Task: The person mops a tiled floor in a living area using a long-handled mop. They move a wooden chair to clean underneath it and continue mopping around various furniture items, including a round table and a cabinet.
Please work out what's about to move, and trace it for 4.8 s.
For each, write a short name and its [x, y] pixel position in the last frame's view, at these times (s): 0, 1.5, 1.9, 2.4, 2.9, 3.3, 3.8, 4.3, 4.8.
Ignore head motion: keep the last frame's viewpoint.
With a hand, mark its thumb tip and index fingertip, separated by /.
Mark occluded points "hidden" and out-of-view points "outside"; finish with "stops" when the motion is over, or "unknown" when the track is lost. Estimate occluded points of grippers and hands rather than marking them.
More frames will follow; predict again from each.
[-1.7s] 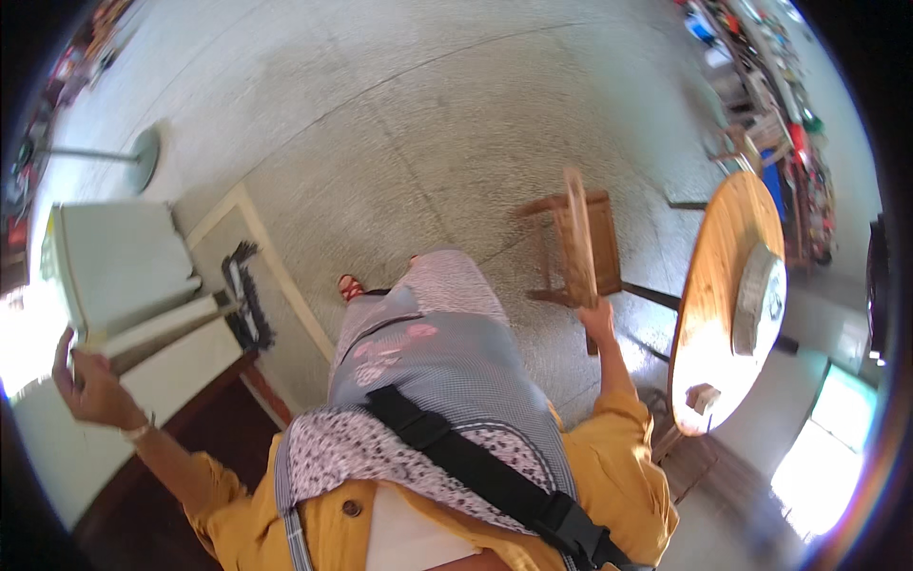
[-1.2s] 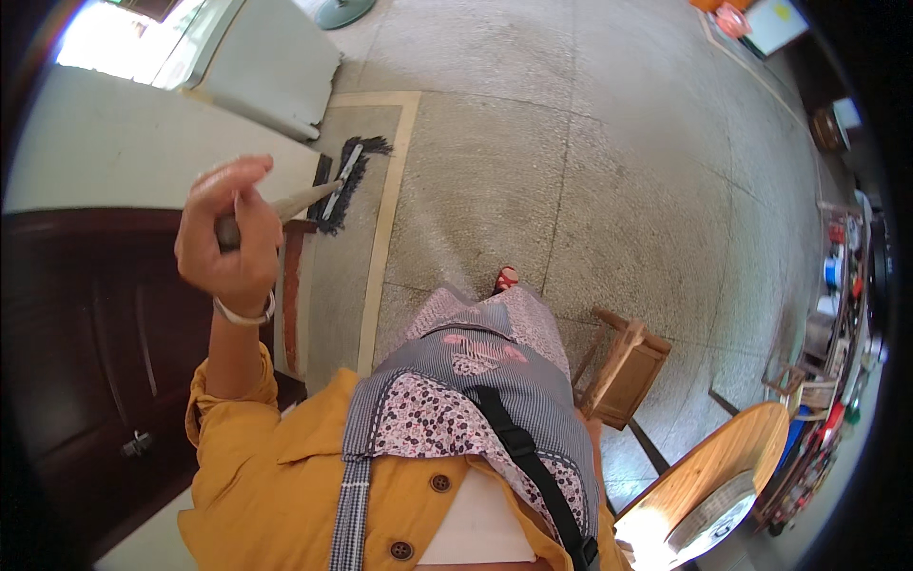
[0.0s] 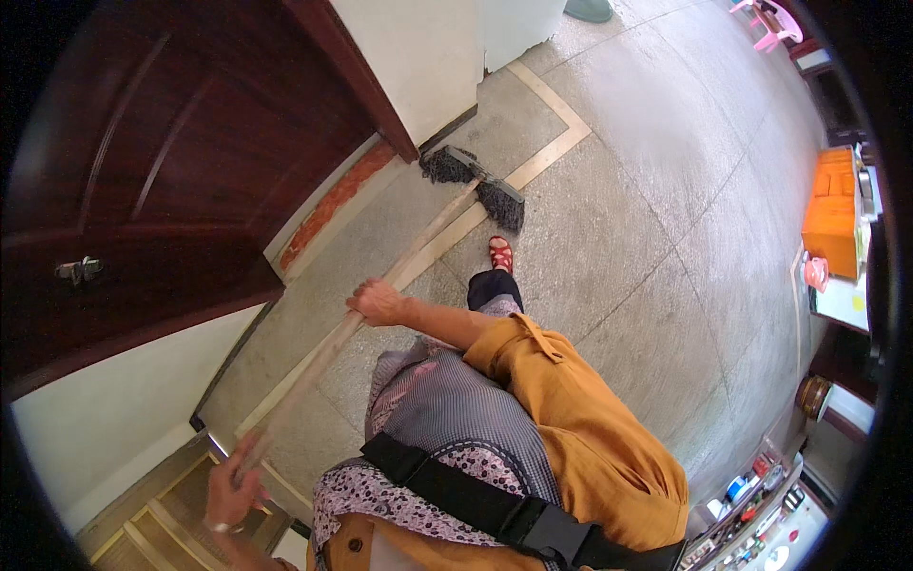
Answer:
wooden-handled gray mop: [409, 258] [441, 241] [466, 238] [592, 130] [602, 160] [516, 258] [603, 215] [726, 163] [675, 176]
left hand: [246, 479]/[239, 453] [257, 431]/[254, 413] [265, 413]/[263, 394] [513, 183]/[508, 181] [490, 275]/[477, 284] [281, 392]/[276, 398] [440, 294]/[416, 306] [696, 193]/[687, 200] [542, 269]/[531, 264]
right hand: [356, 321]/[356, 313] [373, 318]/[374, 314] [390, 312]/[388, 308] [547, 161]/[545, 148] [553, 194]/[556, 188] [407, 315]/[409, 312] [537, 245]/[538, 242] [692, 172]/[691, 168] [607, 220]/[606, 217]

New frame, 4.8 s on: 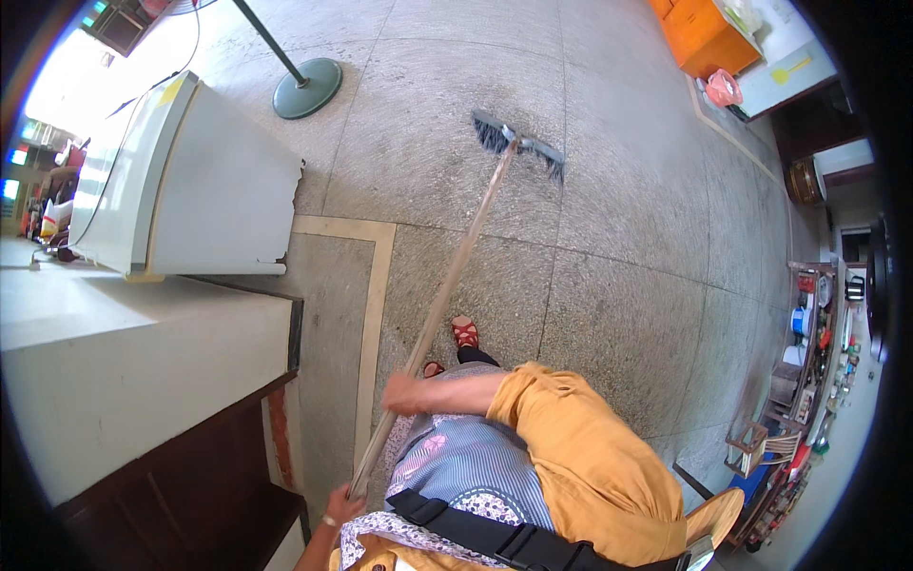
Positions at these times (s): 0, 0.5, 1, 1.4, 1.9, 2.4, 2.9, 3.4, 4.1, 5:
wooden-handled gray mop: [458, 264] [436, 312] [443, 315] [435, 339] [484, 140] [517, 106] [505, 255] [555, 184] [636, 82] [606, 238]
left hand: [366, 498]/[361, 494] [371, 493]/[364, 487] [380, 522]/[371, 516] [349, 557]/[344, 555] [446, 276]/[436, 302] [497, 236]/[487, 239] [370, 495]/[369, 502] [457, 367]/[449, 386] [638, 142]/[635, 146] [550, 453]/[529, 456]
right hand: [400, 407]/[399, 404] [407, 401]/[404, 396] [415, 400]/[418, 397] [390, 439]/[391, 437] [469, 187]/[467, 185] [505, 152]/[501, 144] [450, 341]/[454, 340] [516, 243]/[519, 243] [610, 112]/[608, 105] [558, 307]/[561, 305]

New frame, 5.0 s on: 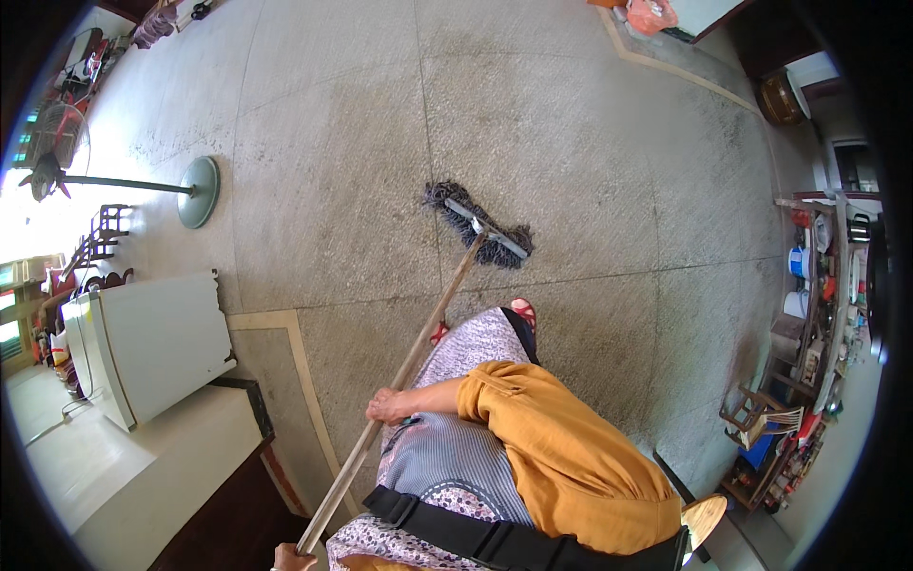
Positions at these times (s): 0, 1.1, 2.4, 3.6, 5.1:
wooden-handled gray mop: [428, 331] [603, 109] [625, 152] outside outside
left hand: [315, 553]/[306, 551] [596, 233]/[588, 257] [612, 325]/[590, 344] [645, 34]/[650, 44] outside
right hand: [376, 419]/[379, 416] [573, 162]/[569, 152] [601, 205]/[601, 207] [594, 26]/[593, 26] outside

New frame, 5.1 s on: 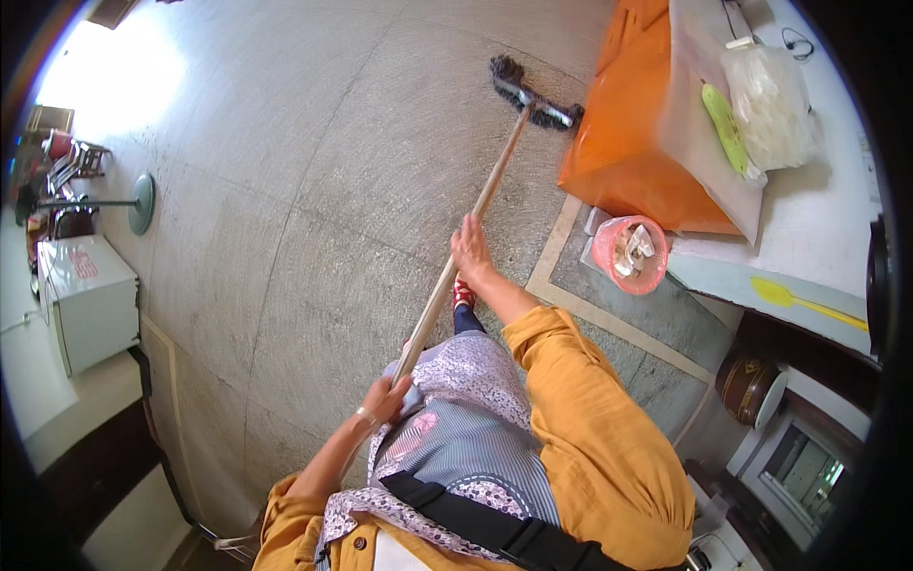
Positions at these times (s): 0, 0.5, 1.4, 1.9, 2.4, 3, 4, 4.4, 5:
wooden-handled gray mop: [484, 200] [370, 371] [479, 104] [509, 100] [488, 145] [562, 10] outside outside outside
left hand: [409, 378]/[402, 397] [293, 568]/outside [429, 225]/[417, 214] [433, 256]/[421, 234] [330, 346]/[331, 316] [520, 50]/[506, 57] [433, 5]/[435, 25] outside outside
right hand: [460, 243]/[459, 230] [333, 460]/[334, 460] [446, 162]/[444, 162] [479, 155]/[478, 154] [425, 233]/[430, 231] [534, 45]/[532, 45] [482, 36]/[484, 42] outside outside

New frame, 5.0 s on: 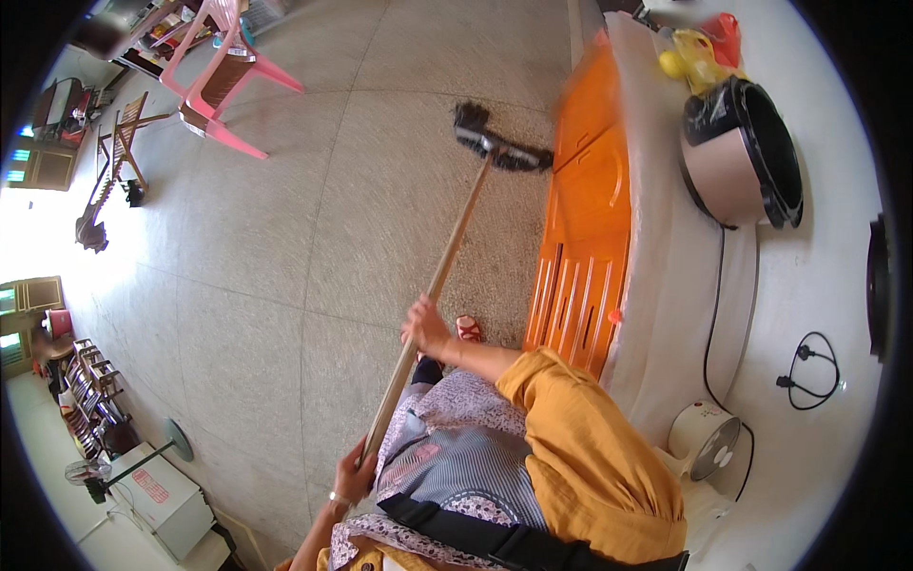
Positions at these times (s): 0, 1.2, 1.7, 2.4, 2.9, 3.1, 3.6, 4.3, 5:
wooden-handled gray mop: [449, 253] [479, 53] [461, 61] outside outside outside outside outside outside
left hand: [375, 455]/[368, 435] [380, 115]/[378, 116] [305, 156]/[305, 152] outside/[402, 1] outside outside outside outside outside
right hand: [408, 328]/[412, 329] [442, 99]/[444, 99] [395, 105]/[400, 112] [467, 22]/[466, 19] [454, 11]/[453, 14] outside outside outside outside

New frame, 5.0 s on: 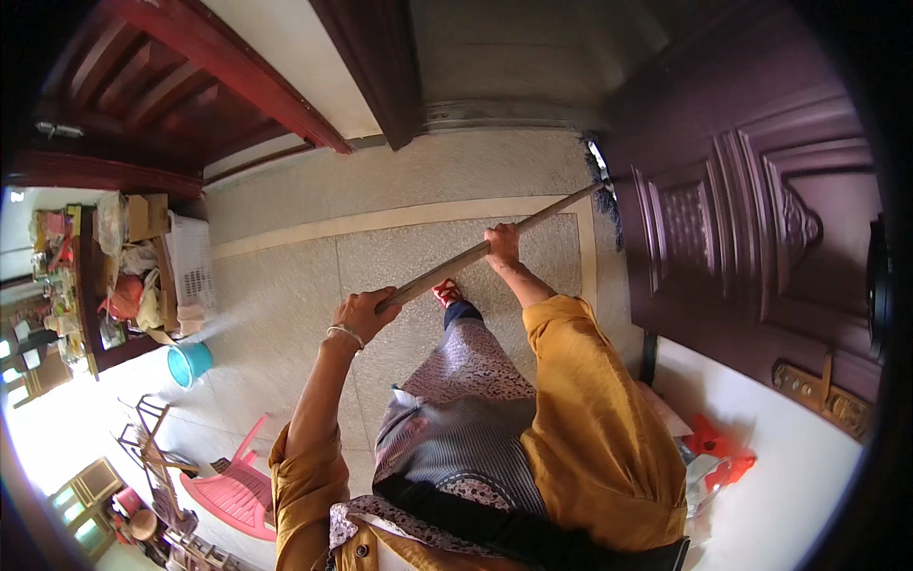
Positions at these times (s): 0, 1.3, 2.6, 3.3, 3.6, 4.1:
wooden-handled gray mop: [532, 221] [307, 272] [288, 351] [438, 332] [530, 342] [401, 393]
left hand: [397, 311]/[393, 293] [166, 443]/[158, 432] [165, 504]/[158, 503] [237, 433]/[232, 428] [356, 429]/[351, 425] [237, 487]/[233, 484]
right hand: [486, 237]/[489, 240] [250, 344]/[250, 340] [240, 419]/[242, 414] [372, 360]/[375, 357] [485, 345]/[487, 344] [352, 404]/[355, 406]

